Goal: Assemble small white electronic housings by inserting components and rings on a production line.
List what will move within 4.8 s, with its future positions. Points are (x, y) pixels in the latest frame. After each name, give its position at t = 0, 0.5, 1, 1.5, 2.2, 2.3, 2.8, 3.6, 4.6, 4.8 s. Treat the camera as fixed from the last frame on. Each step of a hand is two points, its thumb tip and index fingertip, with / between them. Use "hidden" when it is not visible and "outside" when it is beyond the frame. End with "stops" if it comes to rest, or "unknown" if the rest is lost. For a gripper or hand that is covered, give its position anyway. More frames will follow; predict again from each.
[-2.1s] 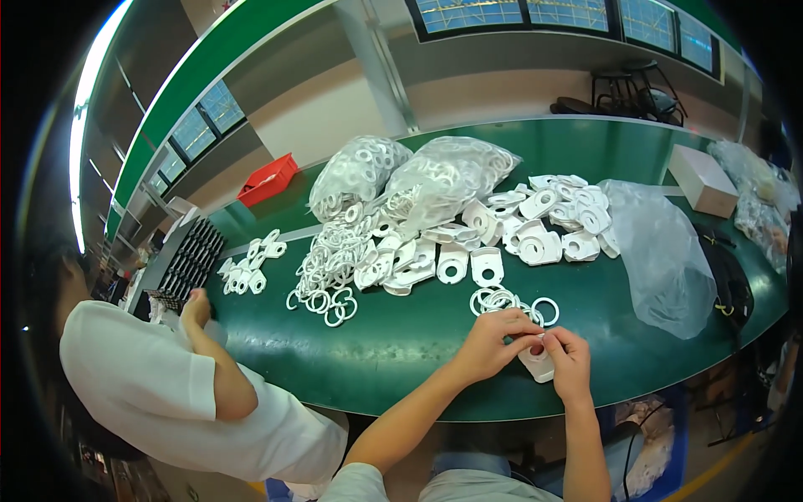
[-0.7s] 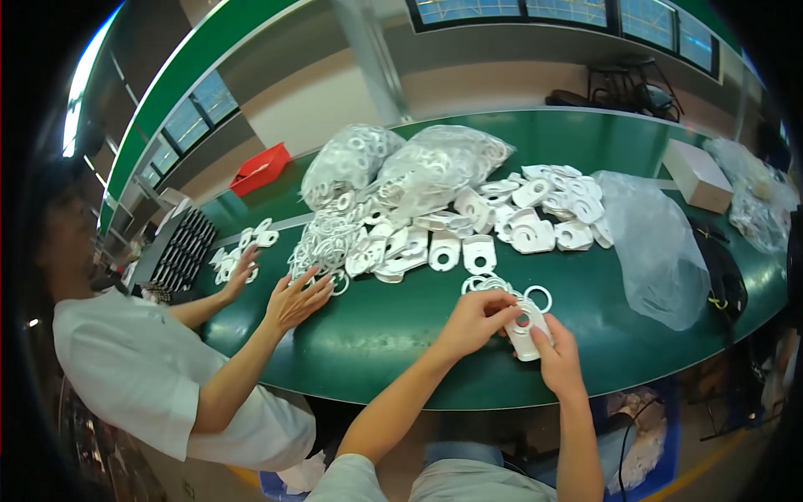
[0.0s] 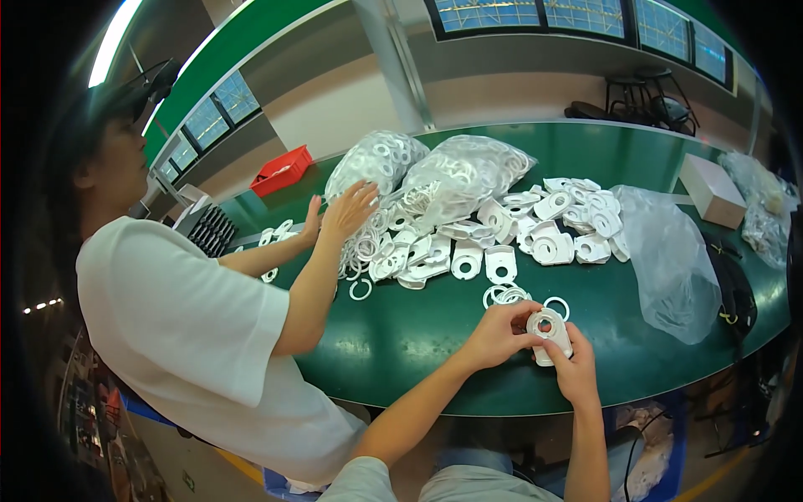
white plastic housing: (548, 336) (559, 340) (555, 346) (541, 347) (481, 358) (482, 358) (429, 334) hidden hidden hidden
left hand: (539, 340)/(544, 312) (541, 327)/(551, 313) (539, 331)/(549, 320) (540, 325)/(543, 330) (463, 342)/(468, 343) (463, 343)/(468, 344) (403, 326)/(411, 325) (382, 250)/(374, 229) (510, 310)/(513, 278) (483, 277)/(499, 286)
right hand: (548, 341)/(546, 327) (557, 342)/(554, 327) (569, 326)/(555, 336) (555, 329)/(547, 338) (558, 327)/(541, 337) (557, 329)/(541, 337) (557, 329)/(544, 338) (555, 335)/(545, 342) (668, 275)/(675, 269) (683, 297)/(683, 292)

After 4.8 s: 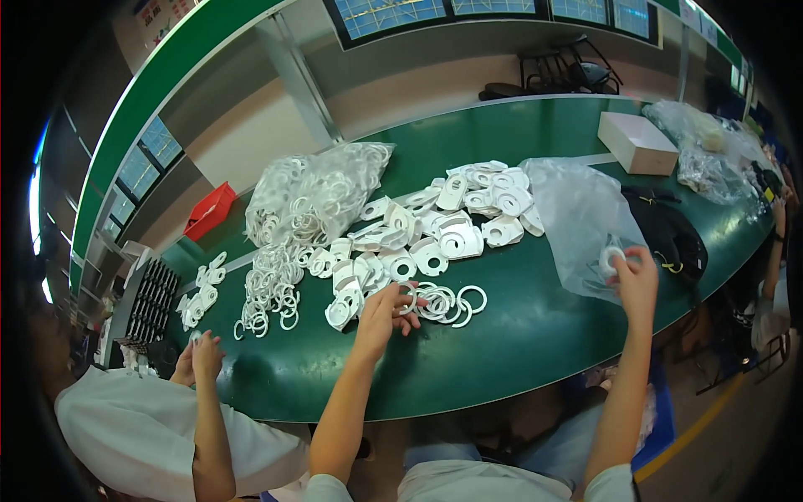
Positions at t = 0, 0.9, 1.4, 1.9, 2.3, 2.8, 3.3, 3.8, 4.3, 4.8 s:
white plastic housing: (459, 240) (463, 238) (481, 284) (500, 291) (489, 284) (481, 292) (485, 287) (492, 284) (487, 292) (481, 287)
white round insert: (611, 261) (507, 294) (480, 298) (491, 304) (488, 297) (482, 304) (482, 301) (488, 298) (485, 307) hidden
white split ring: hidden hidden hidden hidden (446, 298) (459, 299) (468, 291) (482, 296) (482, 303) hidden
left hand: (393, 282)/(415, 286) (449, 239)/(433, 237) (468, 302)/(474, 297) (475, 312)/(477, 305) (438, 284)/(449, 276) (464, 285)/(472, 279) (456, 280)/(457, 280) (468, 292)/(468, 292) (475, 302)/(471, 294) (467, 303)/(468, 297)
right hand: (618, 257)/(618, 251) (516, 291)/(510, 286) (490, 296)/(492, 282) (498, 301)/(488, 295) (497, 284)/(481, 288) (498, 289)/(477, 294) (498, 294)/(480, 286) (502, 290)/(487, 282) (492, 295)/(479, 291) (477, 293)/(471, 294)

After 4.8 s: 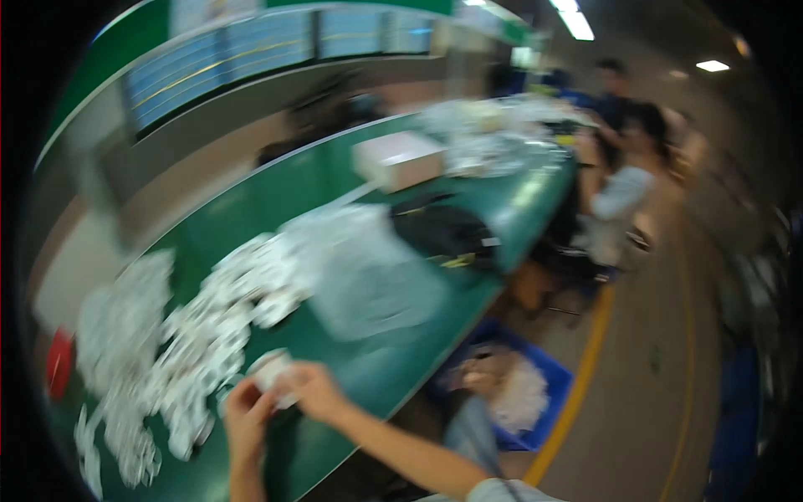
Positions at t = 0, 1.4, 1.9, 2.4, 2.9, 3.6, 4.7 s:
white plastic housing: (274, 375) (263, 413) (287, 384) (289, 385) (293, 400) (293, 390) hidden
left hand: (273, 392)/(272, 387) (247, 401)/(241, 389) (264, 386)/(267, 373) (265, 383)/(269, 375) (277, 386)/(277, 376) (283, 387)/(276, 369) (99, 438)/(99, 441)
right hand: (279, 378)/(276, 380) (272, 424)/(267, 417) (288, 386)/(278, 379) (287, 386)/(277, 379) (289, 377)/(283, 388) (297, 365)/(284, 376) (296, 389)/(286, 386)

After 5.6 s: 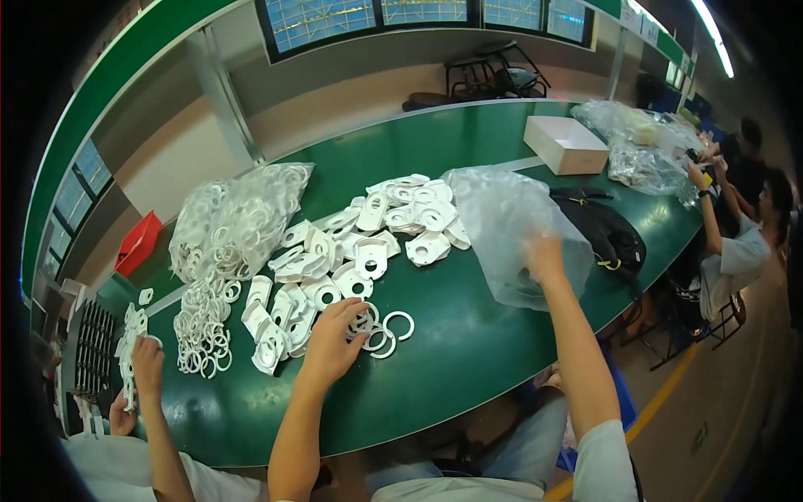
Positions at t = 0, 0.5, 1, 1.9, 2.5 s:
white plastic housing: (428, 247) (442, 244) (375, 273) (413, 351) (407, 342)
left hand: (370, 338)/(367, 308) (431, 273)/(428, 249) (373, 276)/(374, 270) (394, 330)/(410, 328) (395, 325)/(394, 315)
right hand: (529, 233)/(529, 225) (500, 209)/(507, 192) (485, 218)/(490, 202) (409, 331)/(407, 310) (406, 332)/(395, 324)

